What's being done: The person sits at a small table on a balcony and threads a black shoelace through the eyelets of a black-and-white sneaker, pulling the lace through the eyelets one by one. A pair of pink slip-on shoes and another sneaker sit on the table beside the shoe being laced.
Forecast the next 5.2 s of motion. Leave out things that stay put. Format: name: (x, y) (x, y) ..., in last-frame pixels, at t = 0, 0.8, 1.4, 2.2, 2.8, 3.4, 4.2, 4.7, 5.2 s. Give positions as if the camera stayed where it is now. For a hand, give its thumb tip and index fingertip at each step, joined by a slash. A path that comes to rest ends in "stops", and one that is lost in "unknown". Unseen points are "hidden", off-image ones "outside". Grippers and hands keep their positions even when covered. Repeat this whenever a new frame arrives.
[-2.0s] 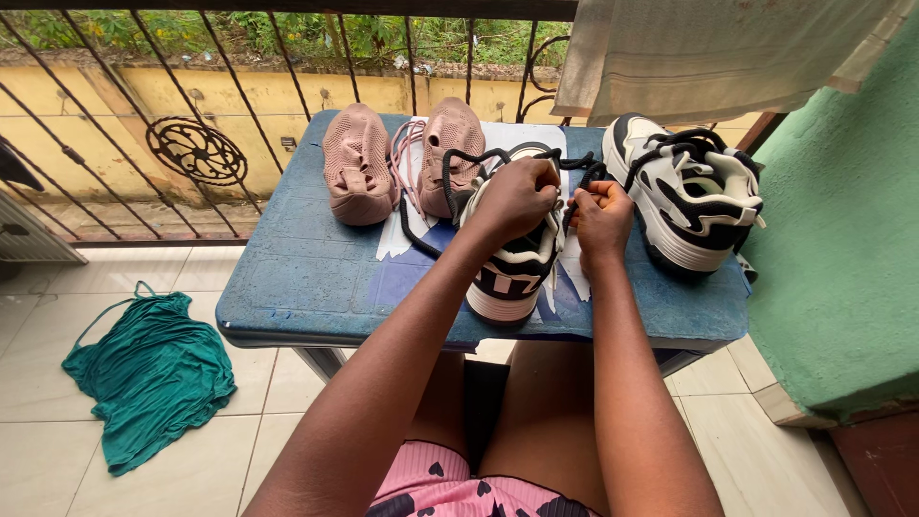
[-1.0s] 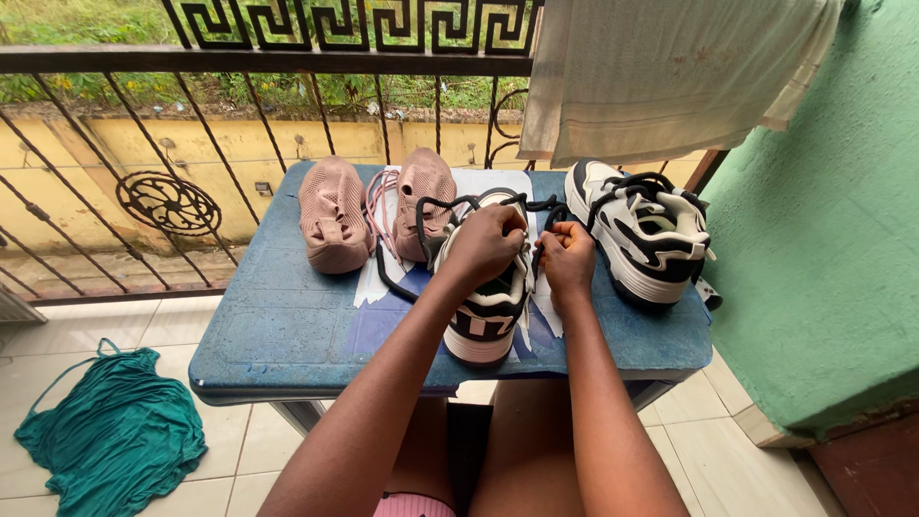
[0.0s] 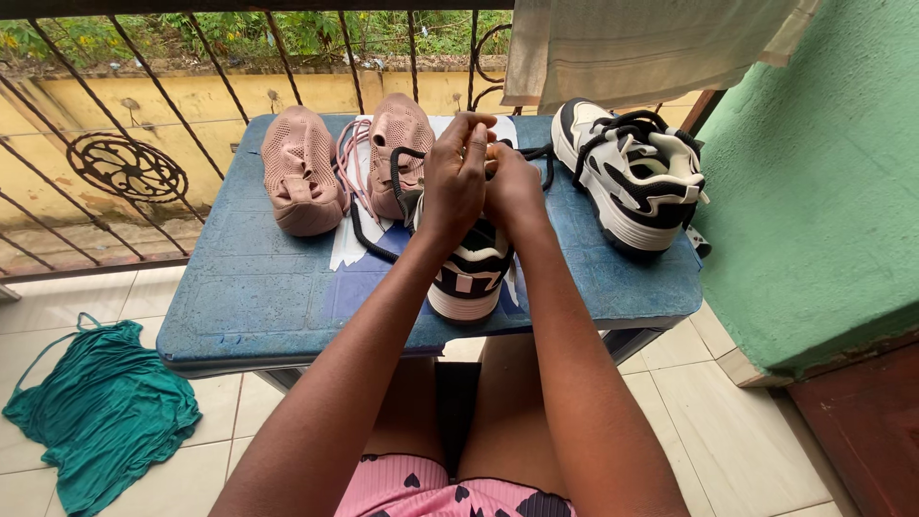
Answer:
black shoelace: (481, 158) (500, 156) (498, 169) (535, 116) (594, 191) (562, 188) (553, 188) (548, 184) (547, 182)
left hand: (481, 130)/(494, 129) (499, 152)/(505, 138) (433, 113)/(447, 101) (424, 124)/(440, 114) (403, 122)/(425, 113) (383, 122)/(405, 115) (458, 172)/(456, 177) stops
right hand: (475, 174)/(483, 157) (505, 177)/(496, 171) (501, 201)/(493, 183) (584, 36)/outside (642, 44)/(636, 12) (482, 166)/(474, 156) (473, 187)/(470, 181) (467, 154)/(474, 152) (461, 155)/(469, 151)

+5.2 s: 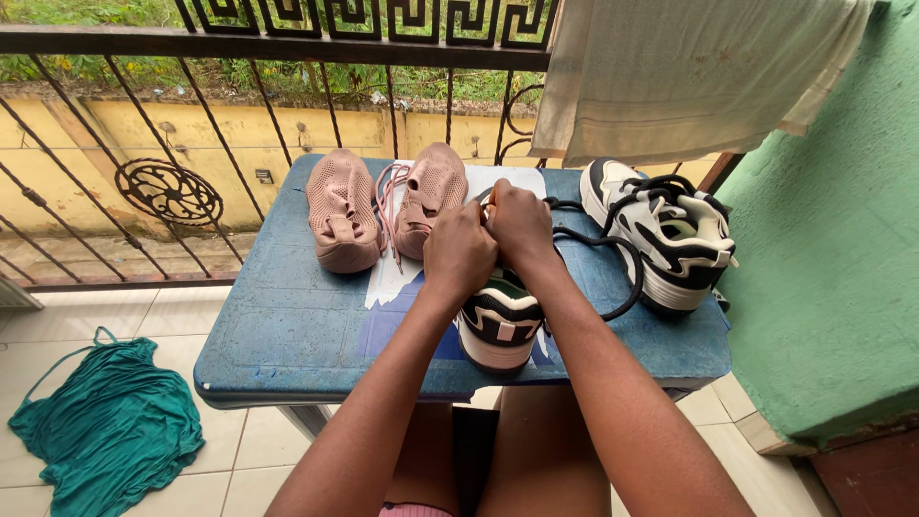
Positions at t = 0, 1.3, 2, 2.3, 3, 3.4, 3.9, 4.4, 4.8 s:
black-and-white sneaker: (501, 284) (506, 283) (505, 285) (503, 284) (519, 283) (540, 288) (521, 275) (519, 276) (518, 285)
black shoelace: (572, 236) (578, 238) (587, 242) (585, 241) (512, 228) (564, 241) (619, 206) (528, 230) (500, 229)
left hand: (482, 222)/(479, 221) (490, 224)/(485, 225) (489, 225)/(486, 219) (486, 221)/(484, 218) (491, 237)/(463, 208) (500, 230)/(493, 226) (480, 205)/(474, 205) (468, 210)/(469, 213) (484, 210)/(486, 212)
right hand: (488, 204)/(496, 201) (493, 189)/(499, 191) (490, 216)/(490, 211) (485, 210)/(488, 204) (527, 229)/(517, 223) (612, 256)/(602, 231) (733, 165)/(730, 145) (551, 182)/(562, 213) (506, 228)/(501, 222)

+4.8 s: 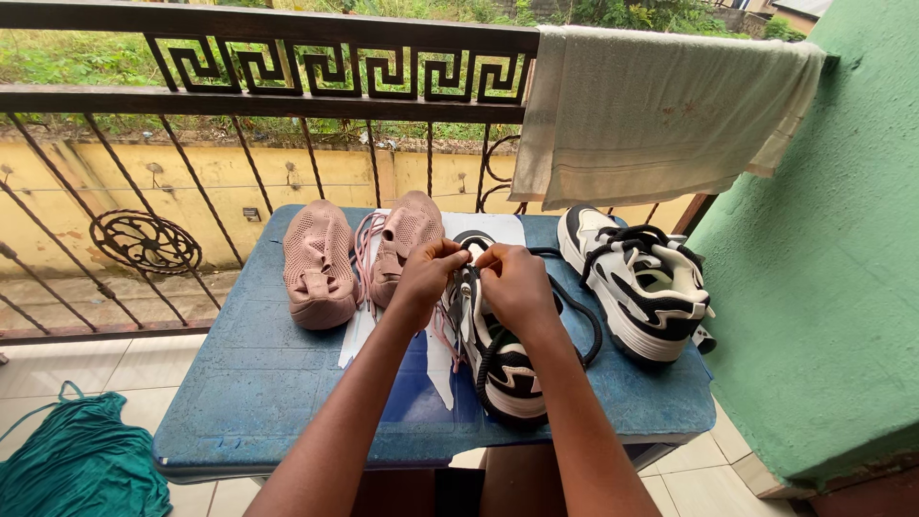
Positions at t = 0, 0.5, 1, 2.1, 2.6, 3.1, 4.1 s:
black shoelace: (481, 273) (472, 259) (470, 263) (467, 247) (465, 249) (456, 250) (449, 246)
left hand: (465, 254)/(468, 256) (448, 245)/(450, 243) (459, 273)/(457, 271) (451, 244)/(456, 255) (456, 254)/(462, 259) (459, 263)/(463, 265) (445, 250)/(452, 252)

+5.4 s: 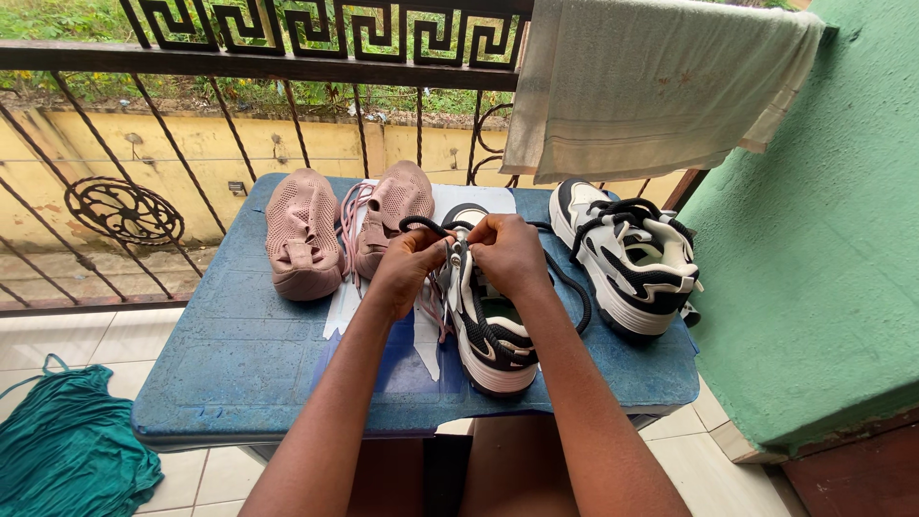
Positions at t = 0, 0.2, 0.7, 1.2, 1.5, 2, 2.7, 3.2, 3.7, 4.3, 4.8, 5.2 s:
black shoelace: (435, 228) (435, 225) (434, 220) (426, 220) (426, 219) (415, 216) (415, 213) (417, 215) (409, 214) stops
left hand: (449, 241)/(453, 238) (450, 240)/(455, 238) (437, 220)/(441, 222) (438, 223)/(449, 231) (440, 220)/(450, 231) (428, 219)/(433, 217) (442, 229)/(452, 231) (450, 244)/(456, 236) (435, 228)/(441, 226) (439, 228)/(446, 227) (452, 233)/(459, 238) (441, 225)/(452, 231)
right hand: (472, 247)/(471, 240) (471, 250)/(468, 244) (477, 252)/(467, 250) (477, 252)/(465, 247) (484, 251)/(467, 246) (487, 254)/(466, 245) (487, 253)/(467, 243) (481, 254)/(465, 245) (489, 257)/(464, 243) (489, 254)/(466, 242) stops

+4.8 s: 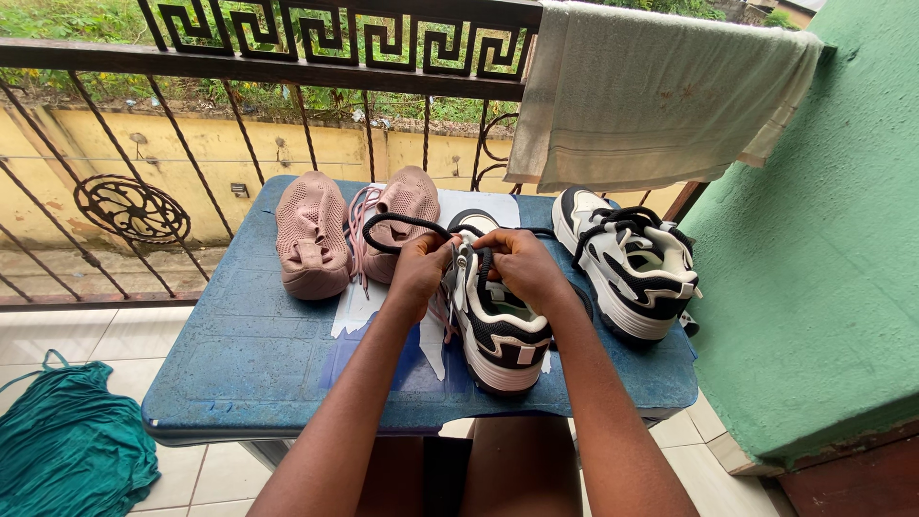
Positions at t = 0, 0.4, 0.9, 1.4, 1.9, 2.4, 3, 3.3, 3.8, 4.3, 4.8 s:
left hand: (456, 239)/(463, 244) (445, 231)/(457, 237) (456, 246)/(462, 240) (438, 233)/(445, 231) (455, 242)/(461, 238) (457, 243)/(463, 239) (456, 244)/(462, 240) (455, 243)/(462, 238) (440, 231)/(448, 232) (435, 231)/(434, 223) (449, 238)/(456, 234)
right hand: (488, 258)/(469, 247) (489, 258)/(471, 247) (486, 255)/(470, 247) (483, 256)/(470, 248) (477, 251)/(470, 248) (474, 263)/(475, 242) (492, 244)/(500, 228) (503, 229)/(500, 214) (496, 238)/(490, 235) stops

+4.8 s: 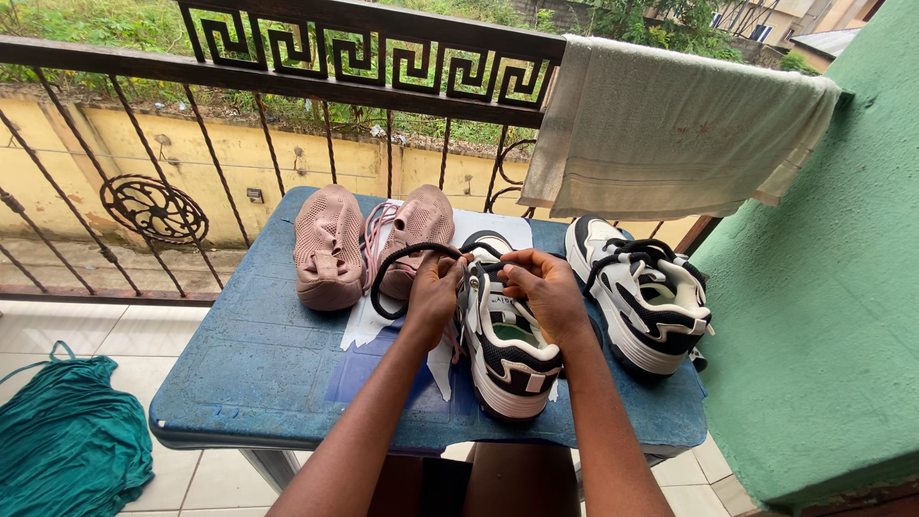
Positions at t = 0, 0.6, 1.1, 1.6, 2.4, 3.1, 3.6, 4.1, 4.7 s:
black shoelace: (427, 246) (414, 243) (413, 241) (413, 238) (406, 238) (404, 237) (399, 231) (417, 219) (427, 241)
left hand: (463, 259)/(470, 255) (453, 257)/(449, 251) (456, 257)/(463, 254) (467, 259)/(473, 259) (450, 251)/(465, 257) (459, 257)/(471, 258) (431, 250)/(440, 255) (467, 237)/(471, 246) (508, 227)/(513, 243)
right hand: (508, 265)/(502, 260) (508, 264)/(502, 260) (508, 265)/(502, 260) (513, 264)/(500, 260) (517, 260)/(510, 262) (498, 275)/(492, 269) (500, 274)/(494, 271) (512, 268)/(501, 264) (538, 274)/(532, 256)

